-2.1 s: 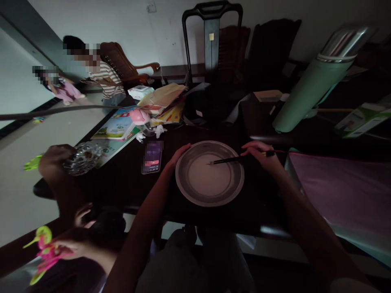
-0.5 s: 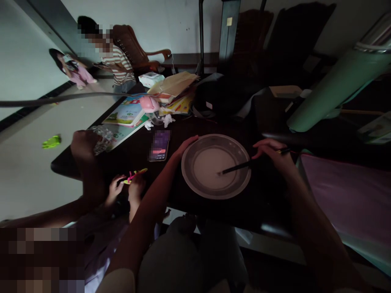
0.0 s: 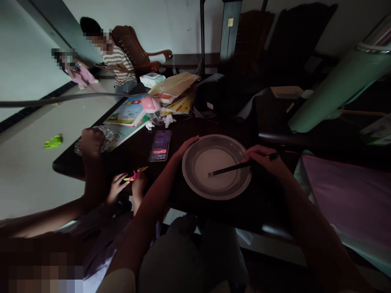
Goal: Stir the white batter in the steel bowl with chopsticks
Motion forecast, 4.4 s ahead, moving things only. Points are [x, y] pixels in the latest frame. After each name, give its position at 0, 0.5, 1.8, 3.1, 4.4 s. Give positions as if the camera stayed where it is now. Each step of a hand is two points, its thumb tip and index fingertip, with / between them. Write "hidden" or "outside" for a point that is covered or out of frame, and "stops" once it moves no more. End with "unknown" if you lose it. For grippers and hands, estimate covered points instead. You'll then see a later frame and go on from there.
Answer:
pair of black chopsticks: [243, 165] [248, 157] [253, 164] [248, 165] [242, 161]
right hand: [250, 152]/[246, 153] [254, 148]/[250, 149] [259, 146]/[254, 149] [252, 151]/[246, 151] [250, 152]/[245, 152]

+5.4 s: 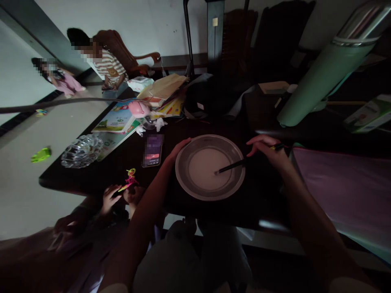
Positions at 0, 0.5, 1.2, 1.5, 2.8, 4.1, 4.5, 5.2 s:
pair of black chopsticks: [247, 160] [237, 162] [238, 162] [244, 162] [242, 154] [247, 160] [242, 161] [236, 159]
right hand: [249, 143]/[243, 144] [244, 149]/[239, 150] [244, 149]/[240, 149] [247, 146]/[242, 148] [247, 143]/[243, 145] [250, 141]/[245, 143] [247, 145]/[242, 147] [245, 146]/[240, 147]

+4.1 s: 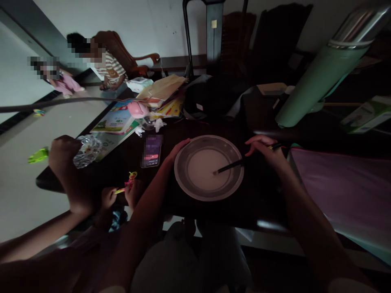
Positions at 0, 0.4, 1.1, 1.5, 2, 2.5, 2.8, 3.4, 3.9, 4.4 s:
pair of black chopsticks: [246, 160] [240, 161] [235, 159] [237, 161] [240, 154] [237, 160] [242, 159] [246, 153] [246, 160] [231, 162]
left hand: [190, 139]/[198, 141] [189, 139]/[198, 140] [189, 139]/[197, 141] [191, 138]/[198, 141] [172, 131]/[175, 135] [176, 129]/[185, 137] [189, 137]/[195, 145] [190, 139]/[193, 146] stops
right hand: [249, 141]/[243, 144] [246, 145]/[241, 147] [244, 146]/[239, 147] [243, 146]/[239, 149] [244, 145]/[240, 147] [244, 147]/[247, 156] [246, 146]/[248, 156] [250, 142]/[250, 152] [250, 143]/[250, 156] [241, 152]/[241, 160]

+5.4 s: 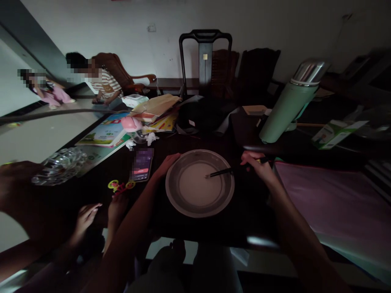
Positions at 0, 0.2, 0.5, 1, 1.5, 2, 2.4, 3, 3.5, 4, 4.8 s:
pair of black chopsticks: [236, 168] [222, 177] [234, 175] [223, 178] [221, 175] [220, 178] [234, 177] [224, 175] stops
right hand: [239, 155]/[240, 167] [230, 166]/[231, 175] [236, 161]/[237, 172] [229, 166]/[230, 175] [228, 167]/[229, 174] [225, 169]/[226, 177] [236, 163]/[238, 175] [228, 168]/[232, 176] stops

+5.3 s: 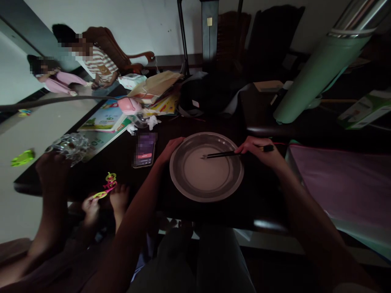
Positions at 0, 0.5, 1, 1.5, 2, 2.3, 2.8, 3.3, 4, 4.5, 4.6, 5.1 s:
pair of black chopsticks: [237, 153] [244, 156] [240, 161] [233, 159] [239, 154] [235, 161] [234, 155] [242, 152] [233, 159] [239, 154] [250, 154] [252, 156]
right hand: [243, 145]/[243, 156] [248, 144]/[249, 157] [244, 147]/[246, 161] [241, 149]/[242, 160] [244, 144]/[246, 156] [242, 149]/[244, 161] [241, 146]/[243, 157] [247, 142]/[247, 153] [240, 149]/[242, 160] [246, 144]/[247, 156] [254, 139]/[255, 154] [256, 138]/[257, 153]

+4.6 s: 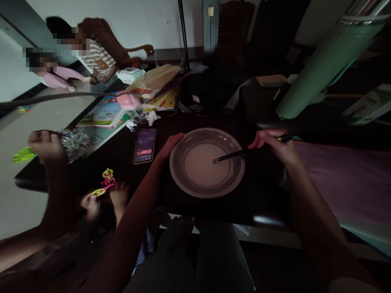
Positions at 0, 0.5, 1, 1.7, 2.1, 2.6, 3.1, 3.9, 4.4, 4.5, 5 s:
pair of black chopsticks: [251, 150] [253, 152] [248, 155] [247, 148] [244, 149] [250, 150] [247, 155] [249, 153] [239, 157] [236, 154] [243, 149]
right hand: [256, 134]/[256, 149] [258, 134]/[258, 149] [252, 138]/[253, 153] [252, 134]/[252, 148] [249, 137]/[250, 150] [253, 135]/[255, 150] [251, 138]/[252, 152] [251, 137]/[254, 151] [244, 143]/[247, 155] [242, 143]/[244, 154] [248, 136]/[249, 149]

